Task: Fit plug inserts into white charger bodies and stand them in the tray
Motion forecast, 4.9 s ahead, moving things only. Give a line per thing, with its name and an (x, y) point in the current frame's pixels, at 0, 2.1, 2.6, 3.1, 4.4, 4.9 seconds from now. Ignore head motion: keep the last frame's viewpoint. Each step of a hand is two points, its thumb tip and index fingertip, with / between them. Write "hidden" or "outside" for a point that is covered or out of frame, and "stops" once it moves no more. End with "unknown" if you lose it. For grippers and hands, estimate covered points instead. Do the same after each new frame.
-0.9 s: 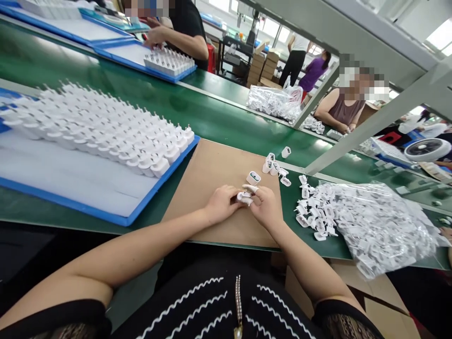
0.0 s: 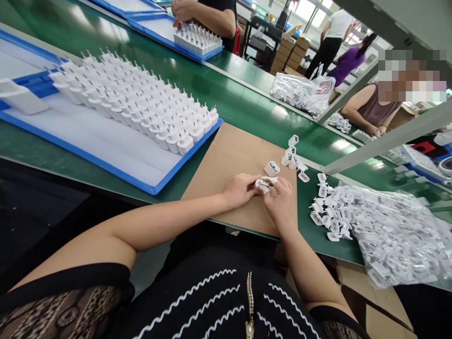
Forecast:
white charger body: (293, 140) (293, 140) (263, 112) (272, 153) (257, 187) (252, 174)
white plug insert: hidden (305, 182) (289, 192) (290, 192) (263, 186) hidden
right hand: (268, 189)/(263, 184) (308, 184)/(306, 179) (288, 191)/(289, 186) (294, 193)/(290, 188) (273, 187)/(267, 190) unknown

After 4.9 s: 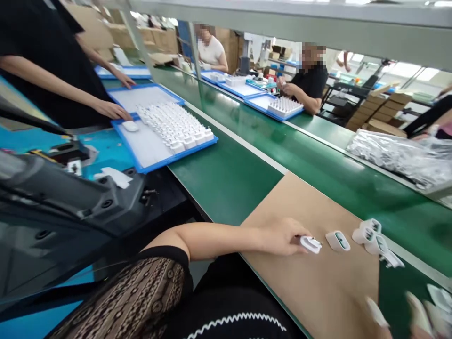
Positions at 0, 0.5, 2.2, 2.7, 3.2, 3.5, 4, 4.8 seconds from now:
white charger body: (310, 245) (279, 184) (310, 202) stops
white charger body: (338, 242) (338, 242) (191, 159) (319, 249) (322, 254) (318, 253) (317, 251) (305, 214)
white plug insert: hidden outside hidden (354, 268) (346, 267) (330, 257) (324, 254) hidden
left hand: (309, 254)/(313, 244) (280, 189)/(280, 182) (201, 164)/(195, 158) (316, 254)/(320, 251) (321, 262)/(322, 255) (321, 262)/(322, 256) (322, 263)/(319, 257) (305, 218)/(305, 211)

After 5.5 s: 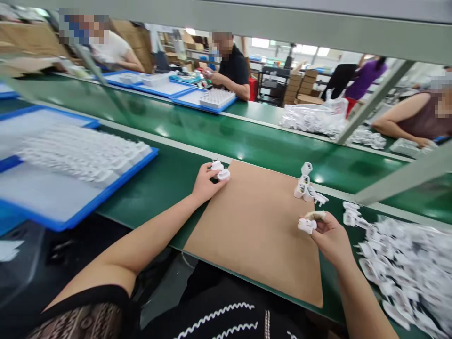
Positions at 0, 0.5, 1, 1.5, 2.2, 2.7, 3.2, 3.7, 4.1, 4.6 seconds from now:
white charger body: (217, 167) (193, 155) (180, 156) (173, 164) stops
white charger body: (224, 175) (200, 161) (190, 162) (186, 165) stops
white charger body: (307, 169) (307, 169) (307, 169) (307, 169) (276, 203) (271, 212) (267, 212) (267, 212) (262, 212) (268, 211)
white plug insert: (306, 226) (296, 220) (301, 219) (307, 218) (305, 217) (286, 215) (281, 221) (276, 211) stops
left hand: (226, 180)/(222, 173) (207, 166)/(202, 159) (194, 166)/(186, 160) (260, 177)/(257, 164) (278, 209)/(271, 196) (273, 221)/(272, 213) (272, 227)/(275, 203) (270, 219)/(273, 214) (270, 218)/(272, 218) (274, 221)/(274, 213)
right hand: (299, 223)/(305, 218) (294, 220)/(294, 213) unknown

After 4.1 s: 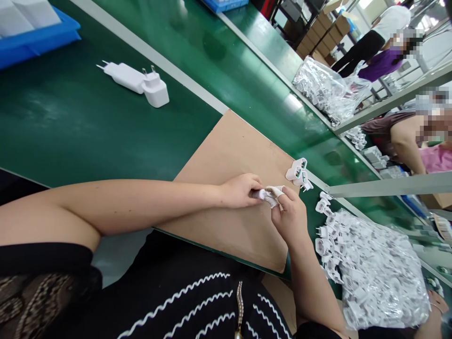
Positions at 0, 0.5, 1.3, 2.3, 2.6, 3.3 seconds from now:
white charger body: (259, 194) (265, 194) (166, 109) (163, 106) stops
white charger body: hidden hidden hidden (276, 204) (274, 202) (269, 198)
white plug insert: hidden hidden (319, 227) (283, 214) (284, 207) (274, 200)
left hand: (263, 201)/(264, 200) (265, 203)/(266, 195) (230, 136)/(221, 104) (268, 210)/(267, 189) (268, 215)/(272, 189) (267, 204)/(271, 199)
right hand: (277, 203)/(266, 198) (275, 200)/(272, 187) (317, 228)/(319, 223) (282, 211)/(284, 203) (285, 211)/(285, 201) (283, 208)/(276, 197)

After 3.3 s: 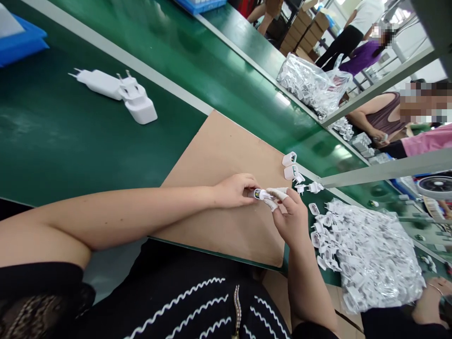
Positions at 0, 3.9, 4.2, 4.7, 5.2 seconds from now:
white charger body: (258, 194) (159, 32) stops
white charger body: (290, 159) (290, 159) (292, 161) (277, 168) (257, 191)
white plug insert: hidden (308, 194) (310, 196) (306, 196) (270, 194)
left hand: (259, 201)/(264, 195) (249, 118)/(257, 107) (282, 164)/(294, 156) (276, 177)/(285, 164) (259, 200)/(260, 190)
right hand: (275, 202)/(268, 192) (311, 191)/(304, 192) (309, 195)/(308, 192) (312, 200)/(305, 194) (276, 200)/(270, 191)

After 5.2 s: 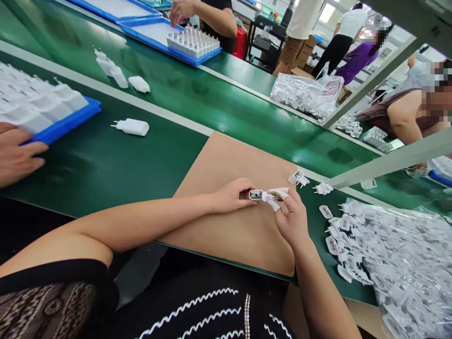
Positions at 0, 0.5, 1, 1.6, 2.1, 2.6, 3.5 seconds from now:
white charger body: (255, 195) (250, 194) (250, 192) (208, 128) (175, 97) (169, 94) (169, 94)
white plug insert: (267, 197) (259, 194) (259, 191) hidden hidden hidden hidden
white charger body: (295, 178) (295, 178) (295, 178) (295, 178) (295, 178) (296, 178) (266, 194)
white plug insert: hidden hidden hidden hidden (326, 212) (300, 193) (286, 200)
left hand: (257, 203)/(259, 195) (256, 201)/(257, 199) (259, 203)/(259, 194) (219, 137)/(218, 134) (180, 104)/(169, 96) (288, 186)/(299, 166) (267, 204)/(268, 194)
right hand: (274, 202)/(267, 193) (268, 198)/(256, 198) (266, 195)/(262, 183) (296, 187)/(298, 189) (327, 210)/(326, 201) (295, 192)/(298, 187) (282, 195)/(288, 189)

